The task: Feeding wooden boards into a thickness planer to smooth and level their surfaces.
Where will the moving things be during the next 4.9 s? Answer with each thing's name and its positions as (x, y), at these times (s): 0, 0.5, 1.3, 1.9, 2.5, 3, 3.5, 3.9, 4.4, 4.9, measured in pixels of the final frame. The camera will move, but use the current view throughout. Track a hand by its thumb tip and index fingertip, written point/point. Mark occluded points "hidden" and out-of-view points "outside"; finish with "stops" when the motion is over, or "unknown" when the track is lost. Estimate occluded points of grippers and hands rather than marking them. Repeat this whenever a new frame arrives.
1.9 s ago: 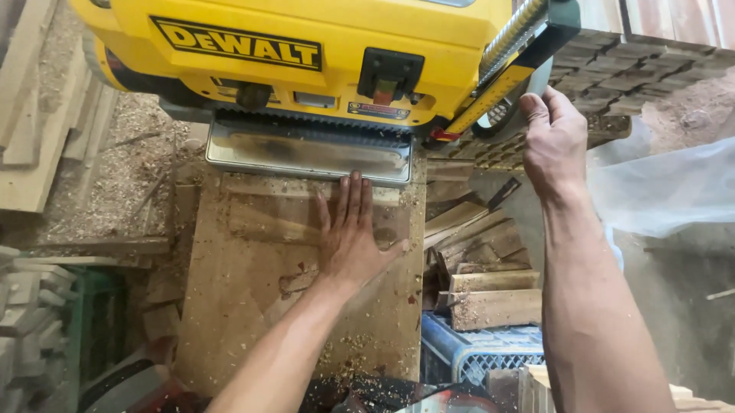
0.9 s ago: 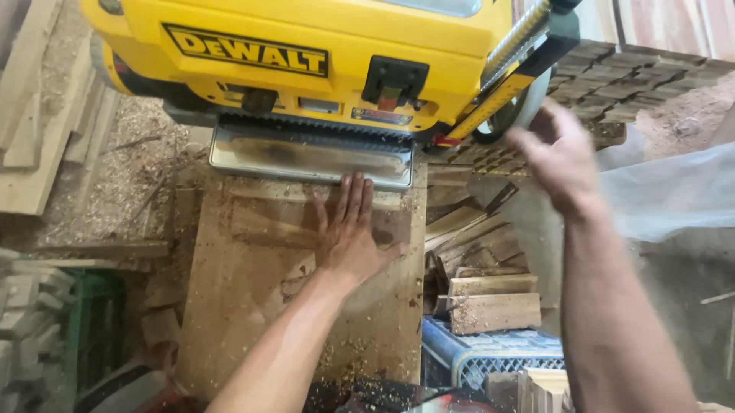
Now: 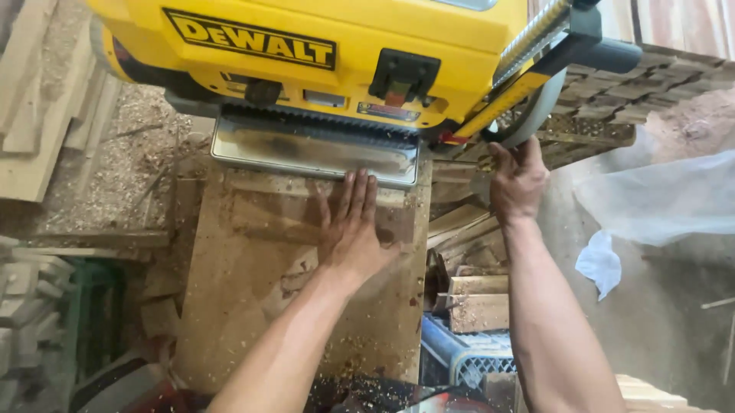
brown wooden board with bark edge: hidden hidden outside outside outside outside (384, 269) (327, 261) (330, 230) (290, 233)
left hand: (401, 246)/(372, 178) (410, 247)/(375, 178) outside outside outside outside (365, 345)/(363, 320) (309, 400)/(283, 295) (310, 361)/(319, 267) (396, 240)/(425, 182)
right hand: (496, 141)/(504, 139) (483, 185)/(509, 163) outside outside outside outside (410, 389)/(419, 337) (317, 397)/(358, 320) (336, 344)/(359, 281) (311, 346)/(314, 347)

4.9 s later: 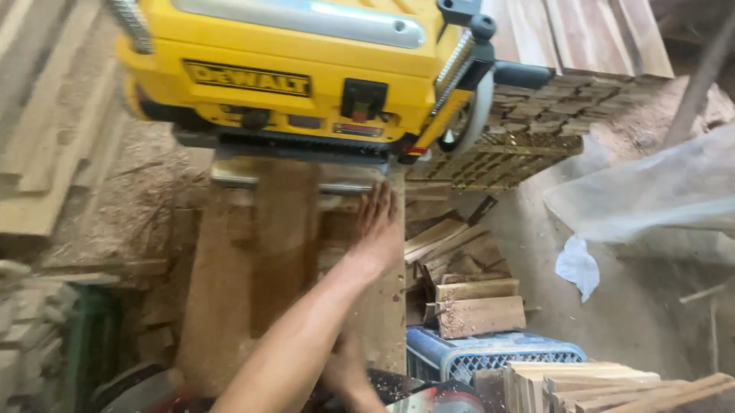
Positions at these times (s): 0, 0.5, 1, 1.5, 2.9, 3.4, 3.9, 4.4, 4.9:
grey planer handwheel with crank handle: (469, 112) (469, 112) (475, 127) (478, 128) (467, 125) stops
brown wooden board with bark edge: (284, 243) (281, 227) (281, 227) (281, 227) (288, 242) (319, 239) (319, 232) (313, 222) (319, 215)
left hand: (376, 236)/(397, 187) (369, 203)/(384, 173) (379, 197)/(381, 170) (381, 197)/(384, 171) (280, 289)/(258, 267) (297, 284)/(283, 250) (318, 336)/(291, 266) (372, 234)/(392, 183) (388, 197)/(390, 173)
right hand: (307, 340)/(310, 342) (503, 160)/(530, 122) (515, 101)/(517, 106) (480, 153)/(474, 123) (307, 312)/(319, 286) (330, 297)/(342, 276) (332, 291)/(345, 268) (337, 320)/(333, 298) (506, 104)/(521, 55)

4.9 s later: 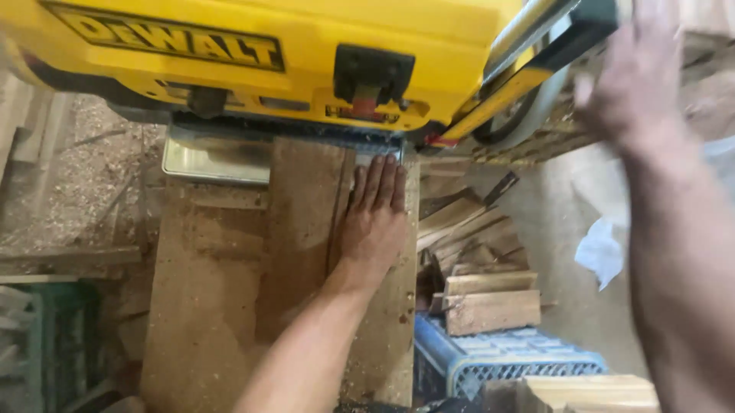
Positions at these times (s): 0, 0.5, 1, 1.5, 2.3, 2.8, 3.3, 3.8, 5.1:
brown wooden board with bark edge: (303, 229) (303, 229) (303, 229) (303, 229) (285, 270) (294, 243) (293, 226) (303, 216) (302, 223)
left hand: (396, 200)/(400, 168) (426, 215)/(400, 158) (432, 235)/(402, 159) (425, 236)/(401, 159) (275, 369)/(237, 295) (277, 370)/(261, 294) (307, 351)/(300, 268) (368, 238)/(339, 172) (350, 198)/(301, 158)
right hand: (576, 75)/outside (589, 113)/(596, 108) (504, 129)/(523, 108) (492, 186)/(523, 148) (310, 339)/(329, 299) (318, 300)/(337, 270) (317, 305)/(335, 272) (539, 111)/(568, 91) (572, 73)/(575, 94)

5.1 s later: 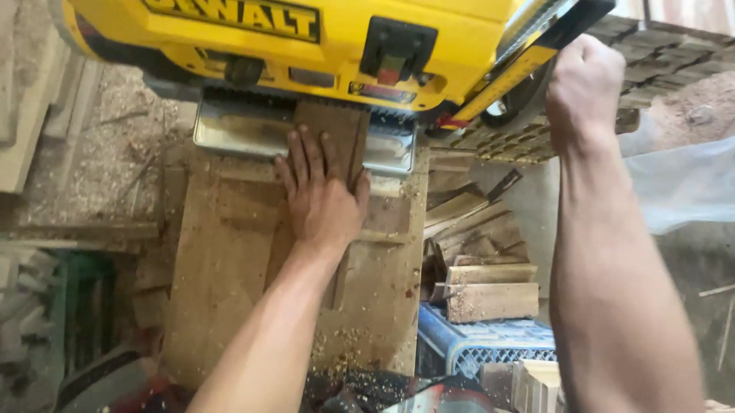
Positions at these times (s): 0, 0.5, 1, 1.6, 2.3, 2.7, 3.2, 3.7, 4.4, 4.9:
grey planer handwheel with crank handle: (519, 98) (531, 88) (524, 88) stops
brown wooden board with bark edge: (322, 195) (323, 191) (330, 183) (330, 192) (339, 184) (339, 181) (359, 180) (400, 172) (341, 243) (353, 240)
left hand: (368, 171)/(324, 133) (368, 173)/(325, 133) (367, 167)/(321, 130) (365, 204)/(326, 163) (289, 297)/(291, 245) (296, 296)/(295, 251) (341, 311)/(338, 264) (402, 315)/(389, 274) (294, 274)/(325, 305) (308, 271)/(357, 306)
right hand: (576, 59)/(578, 76) (521, 127)/(510, 118) (550, 91)/(547, 76) (345, 325)/(358, 240) (314, 299)/(329, 257) (320, 294)/(334, 258) (365, 323)/(386, 242) (469, 216)/(476, 213) outside/(329, 381) outside/(324, 339)

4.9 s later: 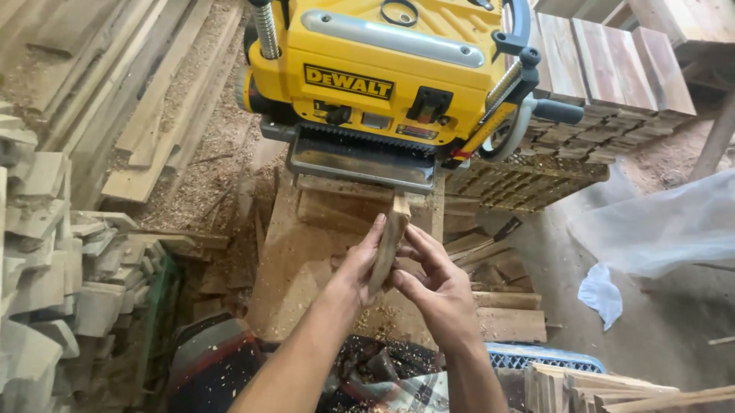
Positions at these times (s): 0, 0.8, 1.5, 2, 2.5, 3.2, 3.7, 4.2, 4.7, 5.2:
brown wooden board with bark edge: (388, 244) (511, 303) stops
tan wooden board: (689, 404) (689, 404) outside (566, 351) (400, 223) (375, 199) (378, 194) stops
left hand: (385, 213)/(410, 241) (519, 344)/(516, 333) outside (558, 359)/(558, 361) (405, 265)/(395, 250) (367, 282)/(358, 207) (340, 250)/(378, 210) (343, 248)/(382, 209) (351, 247)/(382, 208) (341, 245)/(381, 207)
right hand: (391, 275)/(405, 224) (546, 394)/(556, 380) outside (602, 403)/(580, 386) (422, 274)/(428, 259) (373, 263)/(394, 238) (548, 144)/(568, 96) (487, 152)/(500, 114) (544, 84)/(542, 86) (533, 161)/(531, 155)

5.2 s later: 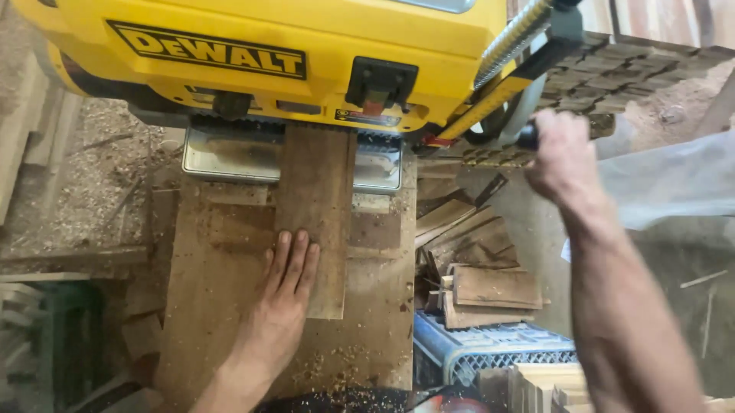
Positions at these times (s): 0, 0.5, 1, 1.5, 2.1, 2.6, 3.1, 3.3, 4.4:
tan wooden board: (315, 220) (308, 226) (300, 221) (311, 192) (315, 167) (315, 151) (314, 140) (314, 140) hidden
left hand: (262, 302)/(314, 249) (293, 295)/(310, 257) (285, 300)/(299, 258) (295, 263)/(296, 218) (299, 225)/(295, 187) (308, 240)/(291, 183) (287, 243)/(261, 186) (285, 244)/(259, 188) (287, 250)/(262, 197)
right hand: (534, 149)/(532, 140) (519, 185)/(527, 153) (312, 329)/(317, 292) (334, 253)/(334, 225) (331, 224)/(341, 182) (346, 231)/(359, 183) (349, 241)/(360, 183) (350, 242)/(358, 186) (343, 282)/(348, 239)

